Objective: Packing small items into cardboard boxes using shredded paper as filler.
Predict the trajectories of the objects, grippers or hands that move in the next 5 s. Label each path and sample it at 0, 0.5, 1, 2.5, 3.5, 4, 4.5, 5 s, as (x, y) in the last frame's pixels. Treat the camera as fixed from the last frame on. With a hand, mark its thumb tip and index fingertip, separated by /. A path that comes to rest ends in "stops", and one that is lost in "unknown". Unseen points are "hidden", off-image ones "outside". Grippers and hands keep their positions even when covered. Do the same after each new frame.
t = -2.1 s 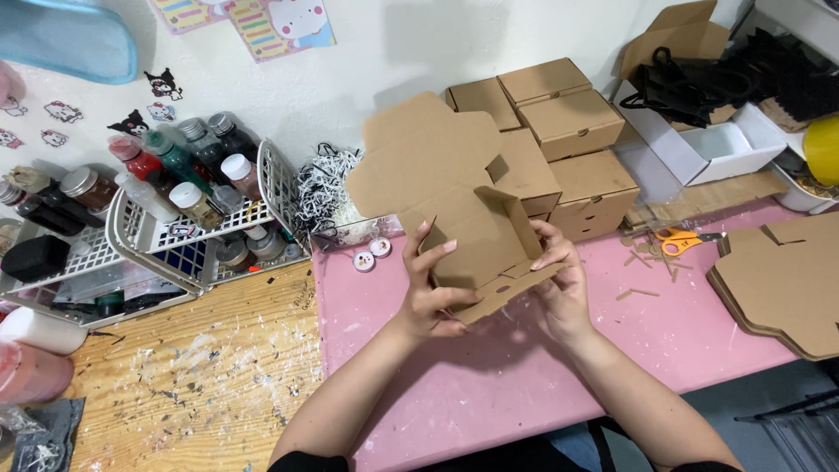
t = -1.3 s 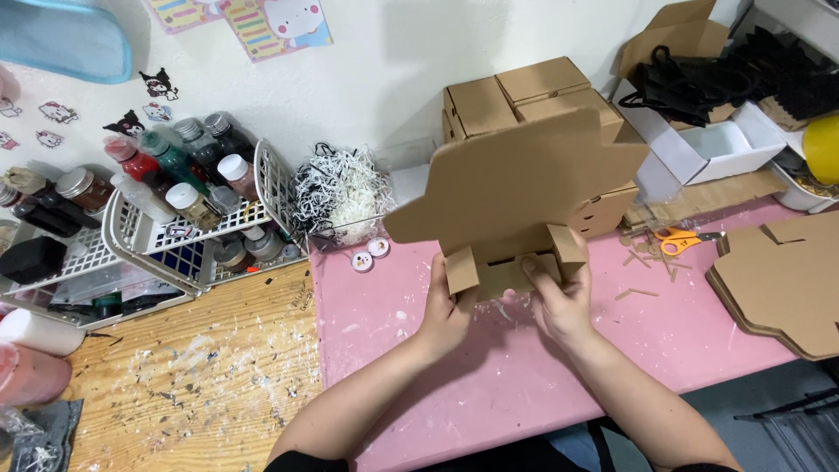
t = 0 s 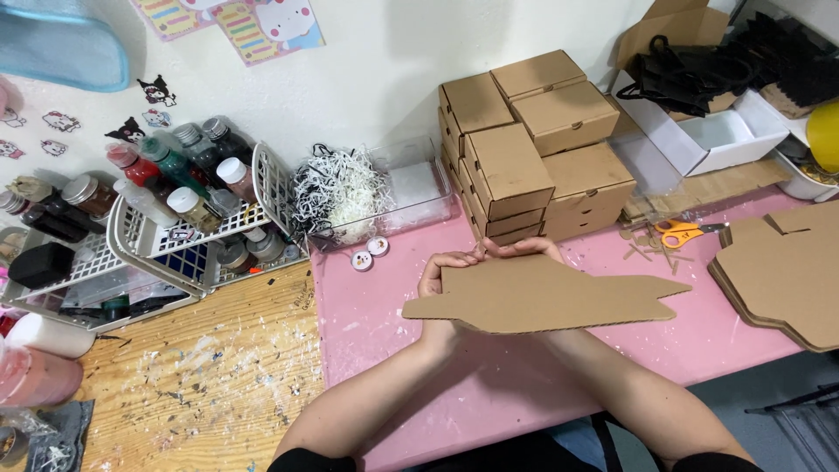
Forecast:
brown cardboard mailer box: (518, 288) (513, 215) (491, 232) (497, 240) (489, 236) (469, 248) (473, 231) (416, 258)
left hand: (468, 273)/(465, 267) (493, 293)/(469, 239) (485, 298)/(447, 219) (489, 291)/(408, 219) (475, 291)/(422, 220) (453, 315)/(384, 236) (398, 271)/(409, 248) (368, 275)/(368, 259)
right hand: (516, 260)/(513, 253) (529, 259)/(520, 241) (509, 304)/(534, 214) (534, 260)/(589, 205) (535, 294)/(563, 217) (506, 306)/(523, 240) (501, 293)/(519, 246) (456, 291)/(463, 273)

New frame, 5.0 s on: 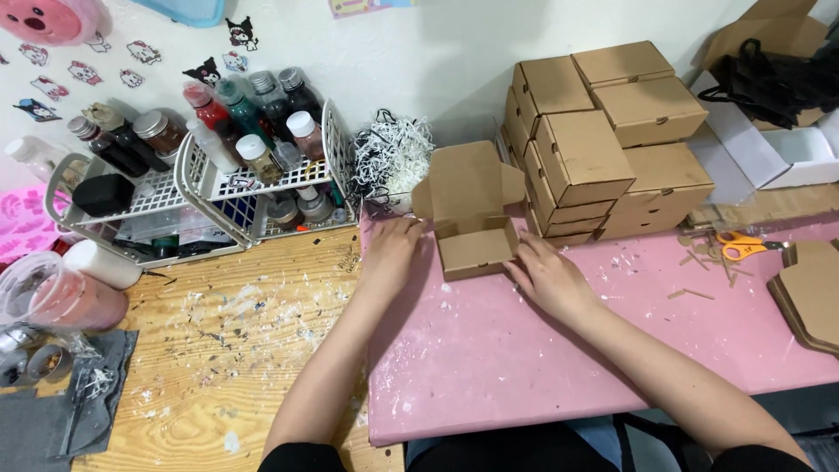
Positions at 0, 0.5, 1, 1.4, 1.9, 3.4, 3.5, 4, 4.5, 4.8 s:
brown cardboard mailer box: (472, 229) (484, 241) stops
tuft of shredded paper: hidden hidden hidden (422, 138) (521, 86) (498, 283) (499, 288) (501, 296) (511, 274) (512, 270)
left hand: (420, 240)/(421, 224) (400, 174)/(405, 166) (420, 167)/(394, 120) (408, 159)/(406, 149) (403, 169)/(394, 155) (485, 278)/(489, 259) (494, 266)/(497, 252) (520, 264)/(525, 260) (506, 273)/(512, 257) (504, 271)/(498, 250)
right hand: (509, 268)/(518, 251) (479, 242)/(499, 224) (409, 147)/(403, 133) (434, 127)/(432, 119) (558, 85)/(556, 78) (518, 317)/(518, 304) (520, 322)/(521, 308) (522, 329)/(517, 314) (518, 307)/(518, 287) (662, 270)/(656, 277)

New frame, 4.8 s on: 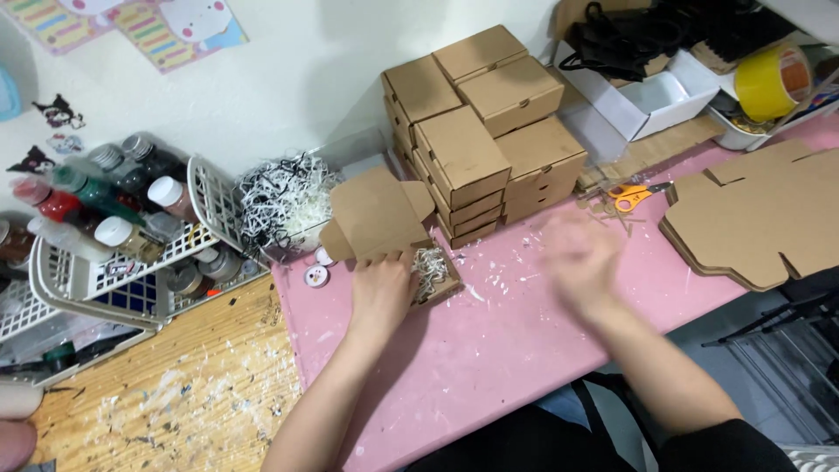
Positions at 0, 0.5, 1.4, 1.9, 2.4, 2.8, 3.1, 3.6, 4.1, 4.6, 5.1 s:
tuft of shredded paper: (429, 270) (440, 270) (403, 308) stops
small clear plastic bag: hidden hidden (517, 213) (466, 273) (471, 288) (474, 295) (469, 298) (465, 311) (461, 302) (457, 293) (468, 270)
round white snowman tealight: (316, 275) (316, 275) (316, 275) (316, 275) (316, 275) (316, 275) (316, 275) (316, 275) (319, 268) (322, 256) (441, 220)
left hand: (417, 276)/(406, 257) (421, 264)/(419, 232) (456, 255)/(448, 220) (449, 263)/(452, 261) (464, 280)/(465, 277) (463, 286)/(464, 281) (462, 299)/(464, 255) (467, 306)/(466, 281) (469, 310)/(476, 286) (445, 290)/(445, 278) (440, 273)/(440, 258)
right hand: (548, 236)/(545, 244) (586, 163)/(589, 159) (546, 226)/(559, 228) (484, 272)/(486, 232) (482, 285)/(479, 264) (483, 295)/(477, 278) (483, 296)/(478, 286) (398, 274)/(387, 232) (318, 286)/(318, 285) (335, 271)/(301, 252) (462, 236)/(428, 201)

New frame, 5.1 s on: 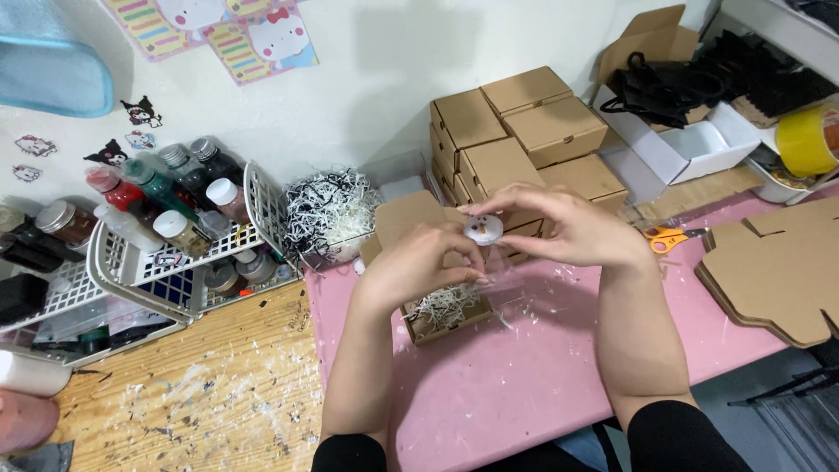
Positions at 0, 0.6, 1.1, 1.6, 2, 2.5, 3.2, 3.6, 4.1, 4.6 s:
brown cardboard mailer box: (439, 295) (439, 295) (439, 295) (439, 295) (439, 295) (411, 299) (411, 301) (386, 330) (393, 291) (454, 336)
tuft of shredded paper: (443, 305) (443, 305) (443, 305) (443, 305) (443, 305) (443, 305) (427, 310) (414, 322) (411, 296) (464, 322)
small clear plastic bag: (501, 282) (492, 274) (482, 253) (457, 285) (440, 304) (443, 307) (439, 304) (428, 313) (414, 277) (464, 299)
round white snowman tealight: (484, 229) (484, 244) (483, 264) (474, 288) (460, 303) (453, 306) (448, 302) (439, 313) (424, 272) (473, 297)
left hand: (474, 281)/(475, 268) (482, 271)/(482, 257) (474, 240)/(473, 233) (432, 279)/(420, 251) (399, 294)/(372, 274) (418, 300)/(366, 268) (419, 307)/(356, 261) (401, 308)/(339, 247) (370, 268)/(313, 223) (415, 273)/(367, 221)
right hand: (503, 247)/(475, 209) (501, 249)/(474, 216) (499, 250)/(483, 205) (496, 285)/(482, 263) (462, 294)/(448, 280) (474, 314)/(469, 301) (465, 324)/(468, 269) (466, 341)/(483, 242) (518, 254)/(542, 200) (514, 310)/(533, 211)

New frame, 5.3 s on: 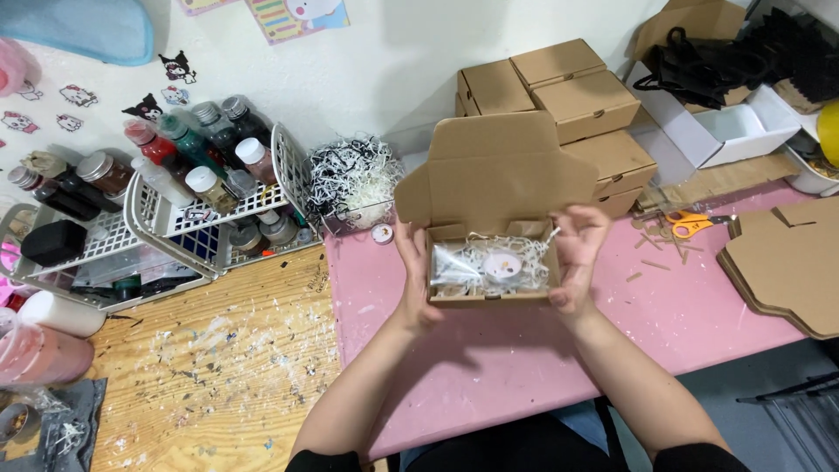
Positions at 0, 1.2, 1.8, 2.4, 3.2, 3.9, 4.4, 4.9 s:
tuft of shredded paper: (492, 264) (489, 260) (488, 258) (488, 259) (490, 257) (485, 263) (479, 252) (478, 249)
small clear plastic bag: (482, 266) (485, 260) (483, 261) (485, 261) (485, 259) (476, 262) (472, 252) (475, 250)
round white snowman tealight: (502, 265) (503, 254) (500, 257) (502, 257) (501, 254) (494, 262) (491, 250) (494, 245)
left hand: (419, 299)/(401, 205) (479, 299)/(428, 241) (476, 297)/(409, 228) (484, 297)/(433, 221) (470, 282)/(426, 229) (458, 278)/(419, 205) (458, 269)/(419, 200) (465, 267)/(431, 208)
right hand: (546, 303)/(563, 209) (558, 268)/(569, 232) (550, 270)/(552, 229) (548, 272)/(552, 225) (575, 244)/(562, 237) (534, 220)/(536, 194) (537, 229)/(517, 200) (556, 219)/(536, 185)

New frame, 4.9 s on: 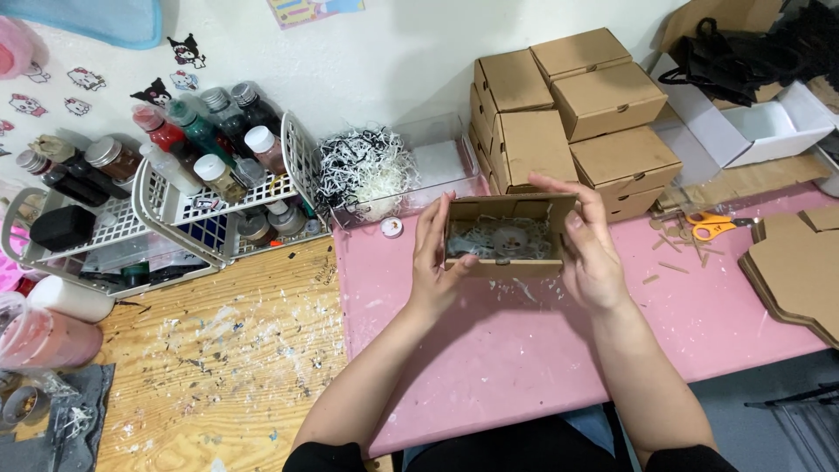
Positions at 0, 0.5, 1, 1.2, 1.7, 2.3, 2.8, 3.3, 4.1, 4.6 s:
brown cardboard mailer box: (505, 236) (509, 239) (497, 246) (501, 256) (503, 271) (505, 260) (506, 243) (493, 245) (588, 212) (635, 138)
left hand: (480, 258)/(447, 197) (467, 256)/(463, 219) (469, 249)/(465, 222) (470, 247)/(469, 218) (473, 260)/(481, 217) (488, 268)/(473, 206) (485, 265)/(464, 205) (464, 259)/(462, 226) (477, 256)/(464, 198) (555, 186)/(505, 144)
right hand: (578, 212)/(558, 177) (576, 240)/(539, 242) (533, 281)/(510, 244) (550, 249)/(519, 233) (536, 273)/(501, 255) (540, 274)/(497, 260) (520, 253)/(548, 184) (521, 255)/(517, 247) (609, 260)/(668, 178) (665, 137)/(683, 95)

